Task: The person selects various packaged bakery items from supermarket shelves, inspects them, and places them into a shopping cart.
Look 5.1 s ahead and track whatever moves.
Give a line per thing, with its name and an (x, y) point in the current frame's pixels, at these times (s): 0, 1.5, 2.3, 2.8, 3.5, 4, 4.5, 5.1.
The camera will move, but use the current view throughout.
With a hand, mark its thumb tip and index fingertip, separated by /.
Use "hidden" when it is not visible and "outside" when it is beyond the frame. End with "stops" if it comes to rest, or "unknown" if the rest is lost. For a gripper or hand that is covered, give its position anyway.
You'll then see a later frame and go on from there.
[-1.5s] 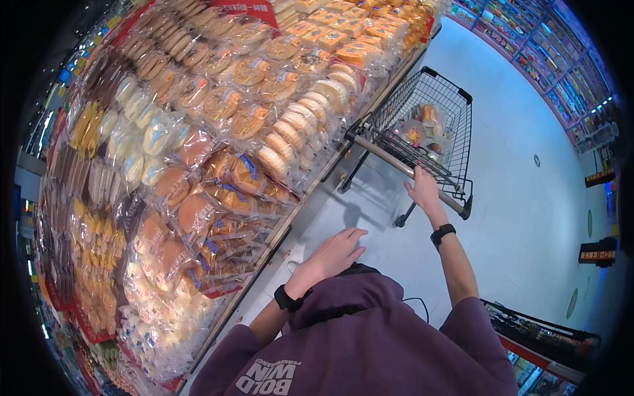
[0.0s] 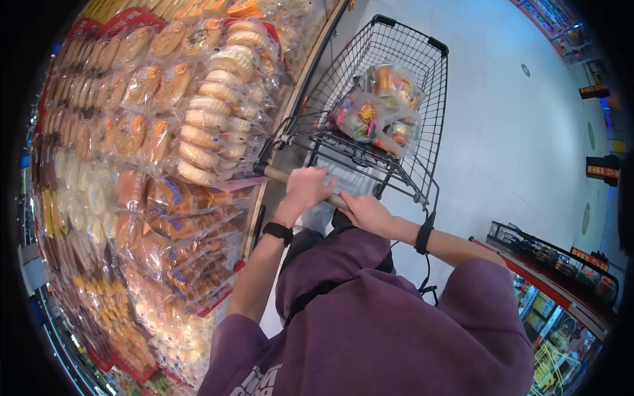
black wire shopping cart: (369, 117) (364, 136) (360, 135) (359, 131) (361, 132) (362, 136) (360, 134) (365, 132)
wrapped round pale steamed cake: hidden hidden hidden hidden hidden (405, 97) (348, 135) (272, 192)
left hand: (336, 180)/(323, 177) (330, 205)/(322, 197) (328, 202)/(321, 195) (326, 202)/(320, 196) (326, 201)/(319, 195) (325, 204)/(317, 197) (328, 205)/(317, 197) (277, 211)/(278, 193)
right hand: (344, 211)/(345, 200) (343, 208)/(347, 209) (403, 110)/(407, 111) (393, 111)/(392, 94) (388, 118)/(388, 106) (398, 99)/(411, 97) (356, 125)/(345, 129) (280, 190)/(283, 180)

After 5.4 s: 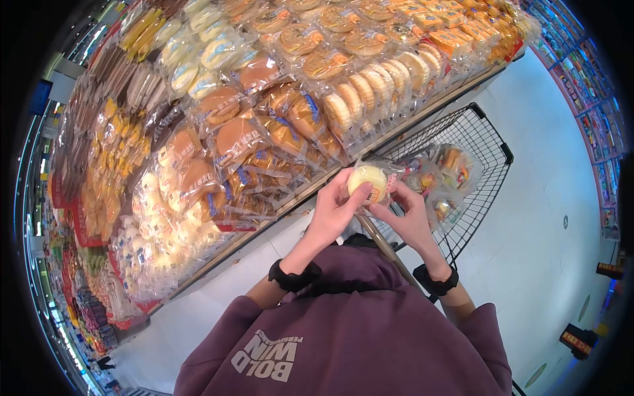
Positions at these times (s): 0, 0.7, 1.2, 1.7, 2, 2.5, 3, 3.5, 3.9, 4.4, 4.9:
wrapped round pale steamed cake: (368, 184) (344, 181) (373, 172) (354, 173) (317, 180) (213, 217) (170, 238) (167, 254) (167, 249) (164, 247) (168, 254)
left hand: (368, 187)/(367, 174) (329, 180)/(322, 158) (371, 194)/(365, 157) (358, 201)/(343, 156) (318, 203)/(304, 165) (215, 235)/(205, 201) (182, 263)/(168, 226) (174, 275)/(168, 246) (164, 259)/(169, 242) (168, 262)/(158, 242) (173, 263)/(159, 245)
right hand: (370, 208)/(378, 197) (373, 178)/(375, 162) (389, 180)/(395, 156) (367, 185)/(380, 178) (329, 195)/(344, 183) (227, 202)/(240, 214) (167, 224)/(181, 232) (169, 251)/(172, 250) (170, 245)/(181, 254) (172, 256)/(170, 235) (178, 259)/(168, 239)

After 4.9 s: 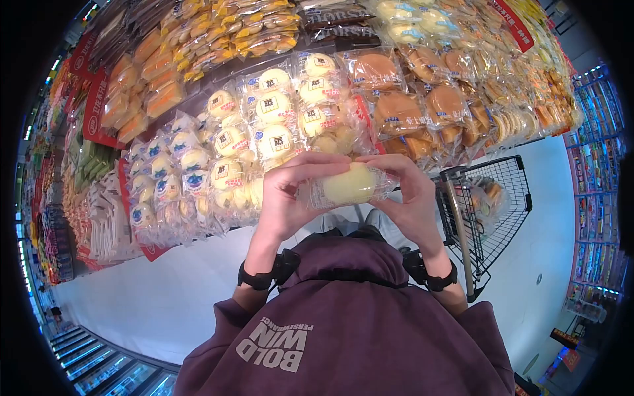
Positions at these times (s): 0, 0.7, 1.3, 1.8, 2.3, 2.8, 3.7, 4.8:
wrapped round pale steamed cake: (349, 184) (338, 165) (351, 180) (361, 179) (357, 168) (347, 169) (325, 128) (333, 118)
left hand: (346, 200)/(346, 166) (322, 171)/(334, 161) (292, 158)/(337, 180) (299, 163)/(345, 190) (348, 192)/(341, 170) (325, 172)/(327, 144) (330, 188)/(337, 182) (335, 187)/(341, 181)
right hand: (365, 195)/(368, 162) (354, 200)/(354, 161) (352, 203)/(363, 166) (368, 193)/(382, 154) (378, 177)/(376, 153) (373, 190)/(378, 167) (324, 147)/(311, 115) (333, 157)/(321, 128)

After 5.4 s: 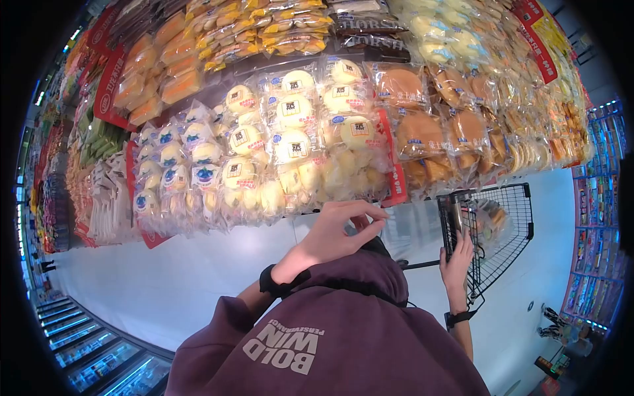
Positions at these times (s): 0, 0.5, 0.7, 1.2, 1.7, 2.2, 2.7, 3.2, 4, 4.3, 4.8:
black wire shopping cart: (483, 236) (488, 230) (490, 230) (502, 227) (505, 223) (507, 213) (506, 217) (511, 220) (510, 223) (510, 222) (512, 230)
wrapped rectangular orange sponge cake: hidden hidden hidden hidden hidden hidden hidden hidden (492, 214) (495, 221) (494, 242)
left hand: (379, 225)/(386, 218) (418, 257)/(419, 246) (417, 253)/(416, 238) (449, 257)/(443, 244) (458, 242)/(458, 235) (460, 234)/(459, 227) (463, 234)/(459, 226) (466, 232)/(464, 225) (467, 232)/(465, 226) (466, 232)/(465, 225) (474, 233)/(472, 226)
right hand: (447, 249)/(461, 233) (453, 251)/(455, 255) (452, 248)/(455, 250) (457, 245)/(457, 250) (458, 248)/(454, 250) (462, 242)/(458, 243) (485, 223)/(481, 224) (500, 239)/(498, 241) (489, 212)/(493, 220) (496, 220)/(496, 227) (499, 252)/(495, 244)

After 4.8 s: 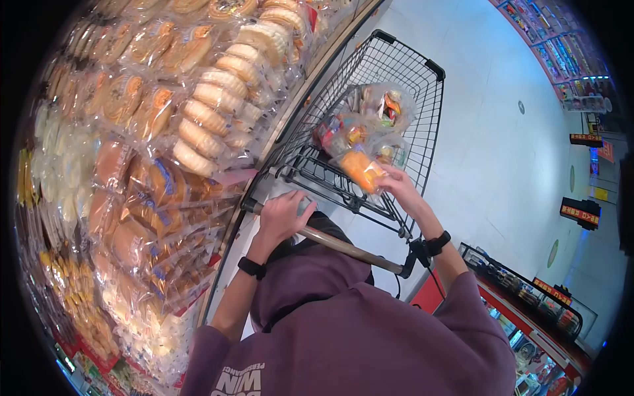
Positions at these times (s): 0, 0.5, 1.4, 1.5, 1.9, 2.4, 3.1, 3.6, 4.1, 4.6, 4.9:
black wire shopping cart: (359, 148) (358, 185) (324, 193) (326, 194) (326, 212) (330, 236) (313, 281) (265, 308) (255, 316) (251, 337) (213, 387)
wrapped rectangular orange sponge cake: (362, 170) (302, 224) (184, 348) (187, 358) (208, 379) outside outside outside outside (184, 394) (180, 373)
left hand: (311, 206)/(304, 197) (294, 229)/(293, 206) (193, 351)/(167, 342) (193, 358)/(175, 360) (204, 375)/(205, 386) outside outside/(236, 393) outside/(188, 391) outside/(182, 392) (175, 394)/(177, 386) (168, 392)/(169, 382)
right hand: (377, 180)/(370, 167) (323, 221)/(313, 199) (311, 236)/(322, 226) (315, 245)/(330, 236) (316, 242)/(330, 245) (311, 258)/(329, 253) (304, 302)/(313, 295) (265, 320)/(272, 314) (253, 324)/(255, 316) (239, 339)/(242, 328) (203, 370)/(203, 355)

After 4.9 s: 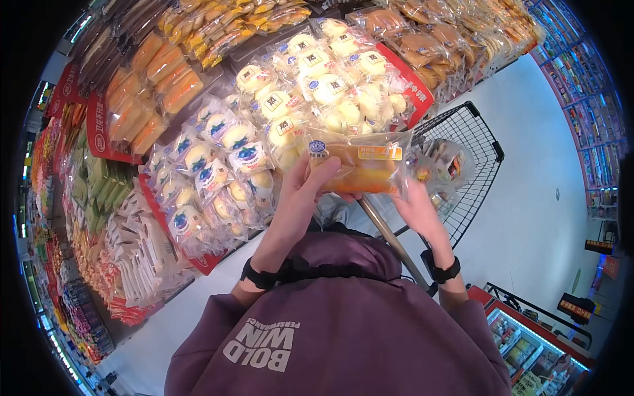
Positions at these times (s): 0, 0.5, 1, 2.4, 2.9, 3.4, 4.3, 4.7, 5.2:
wrapped rectangular orange sponge cake: (355, 165) (359, 162) (363, 171) (374, 160) (375, 168) (374, 188) (378, 157) (373, 158) (373, 153)
left hand: (333, 161)/(343, 152) (362, 187)/(354, 144) (364, 199)/(363, 153) (378, 188)/(368, 137) (374, 188)/(370, 153) (366, 200)/(381, 168) (332, 149)/(332, 124) (352, 158)/(345, 134) (356, 171)/(346, 134)
right hand: (385, 187)/(390, 172) (371, 181)/(380, 144) (374, 190)/(386, 156) (380, 183)/(386, 158) (383, 185)/(400, 151) (385, 207)/(393, 177) (386, 185)/(413, 148) (389, 183)/(431, 133) (390, 181)/(403, 142)

